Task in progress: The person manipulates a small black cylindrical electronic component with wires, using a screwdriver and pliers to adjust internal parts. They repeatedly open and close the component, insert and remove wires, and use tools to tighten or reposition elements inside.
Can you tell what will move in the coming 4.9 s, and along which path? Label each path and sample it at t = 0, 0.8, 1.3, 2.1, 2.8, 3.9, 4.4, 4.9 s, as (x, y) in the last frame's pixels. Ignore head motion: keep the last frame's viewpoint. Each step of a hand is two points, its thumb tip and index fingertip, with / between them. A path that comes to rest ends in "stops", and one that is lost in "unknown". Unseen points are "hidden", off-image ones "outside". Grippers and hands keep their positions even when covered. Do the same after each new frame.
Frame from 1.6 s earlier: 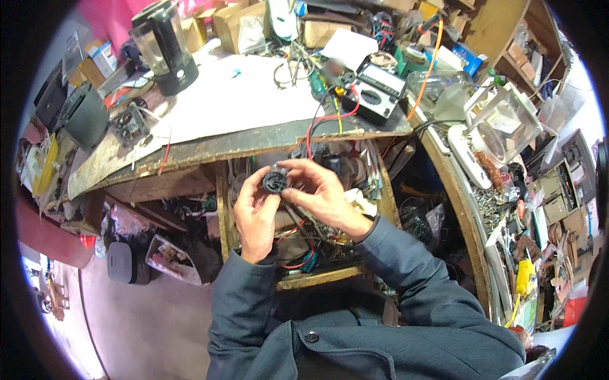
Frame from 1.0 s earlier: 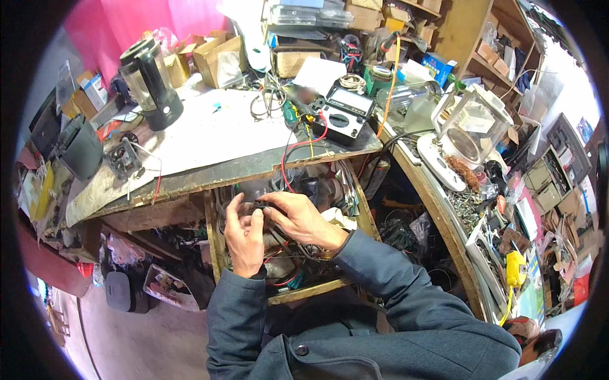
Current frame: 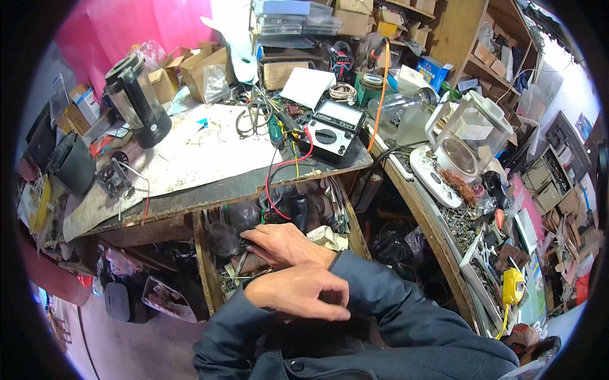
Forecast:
small black cylindrical component: (245, 241) (262, 218) (291, 170) (333, 101) hidden hidden hidden hidden
black analog multimeter with leads: (333, 128) (333, 128) (333, 128) (348, 139) (364, 117) (342, 134) stops
left hand: (343, 315)/(339, 308) (336, 276)/(340, 260) (338, 279)/(337, 277) (337, 273)/(337, 274) stops
right hand: (252, 250)/(248, 236) (267, 231)/(262, 211) (294, 181)/(295, 162) (324, 109)/(340, 100) (358, 84)/(357, 80) (331, 98)/(331, 98) (352, 109)/(365, 101) (350, 109)/(358, 103)

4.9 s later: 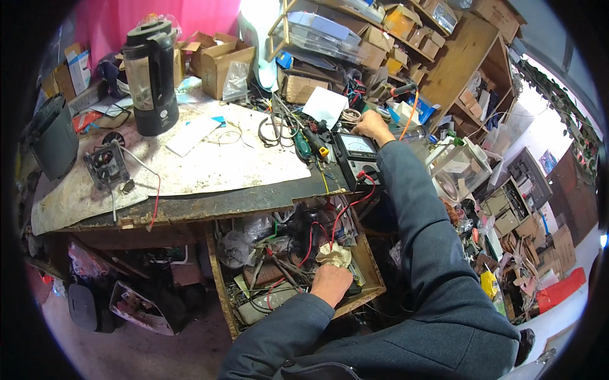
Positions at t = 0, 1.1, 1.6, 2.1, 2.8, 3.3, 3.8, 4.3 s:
small black cylindrical component: hidden (331, 149) (291, 216) (279, 228) (273, 232) stops
left hand: (340, 280)/(339, 282) (341, 258)/(336, 257) (293, 235)/(281, 223) (286, 239)/(271, 221) (279, 248)/(263, 223) (276, 248)/(264, 220) (276, 248)/(264, 219) (272, 245)/(258, 216)
right hand: (354, 132)/(360, 128) (341, 137)/(330, 141) (299, 208)/(287, 208) (286, 218)/(278, 221) (283, 244)/(282, 217) (286, 242)/(292, 209) (284, 242)/(288, 208) (289, 233)/(289, 218)

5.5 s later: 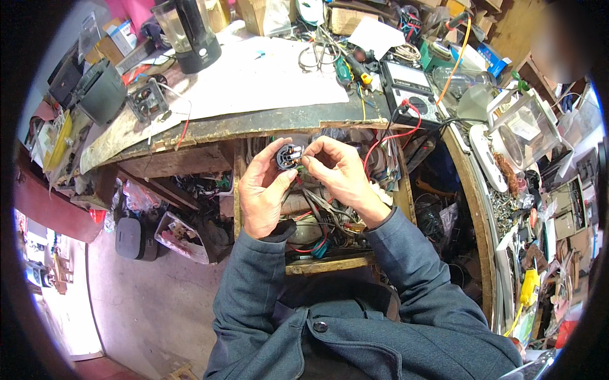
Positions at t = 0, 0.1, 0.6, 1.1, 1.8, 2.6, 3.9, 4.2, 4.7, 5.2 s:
small black cylindrical component: (287, 157) (287, 157) (284, 161) (287, 161) (250, 166) (253, 167) (264, 172) stops
metal needle-nose pliers: (323, 204) (323, 204) (323, 204) (323, 204) (323, 204) (311, 169) (296, 180) stops
left hand: (295, 176)/(283, 140) (294, 176)/(283, 140) (294, 177)/(281, 144) (297, 176)/(281, 146) (266, 171)/(246, 154) (266, 173)/(253, 150) (255, 168)/(261, 159) (252, 167)/(261, 159) (250, 166)/(260, 157) (246, 164)/(262, 158)
right hand: (306, 158)/(306, 161) (305, 159)/(305, 162) (299, 164)/(302, 164) (303, 161)/(305, 166) (324, 191)/(331, 188) (316, 190)/(310, 181) (319, 201)/(321, 196) (319, 201)/(321, 192) (319, 203)/(322, 194) (320, 205)/(325, 195)

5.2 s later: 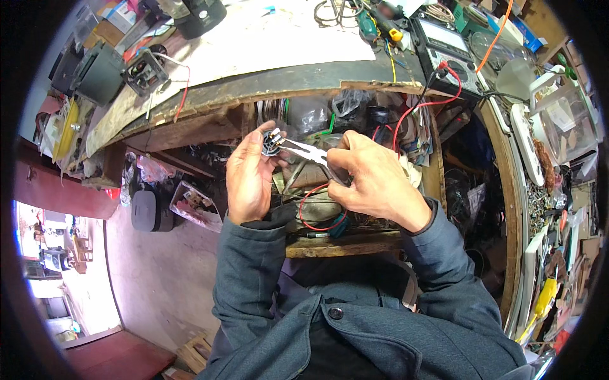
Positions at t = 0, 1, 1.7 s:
small black cylindrical component: (272, 142) (276, 151) (280, 152)
left hand: (253, 132)/(273, 124) (256, 131)/(284, 134) (267, 135)/(289, 135)
right hand: (340, 180)/(346, 168) (342, 189)/(356, 178) (343, 186)/(355, 181)

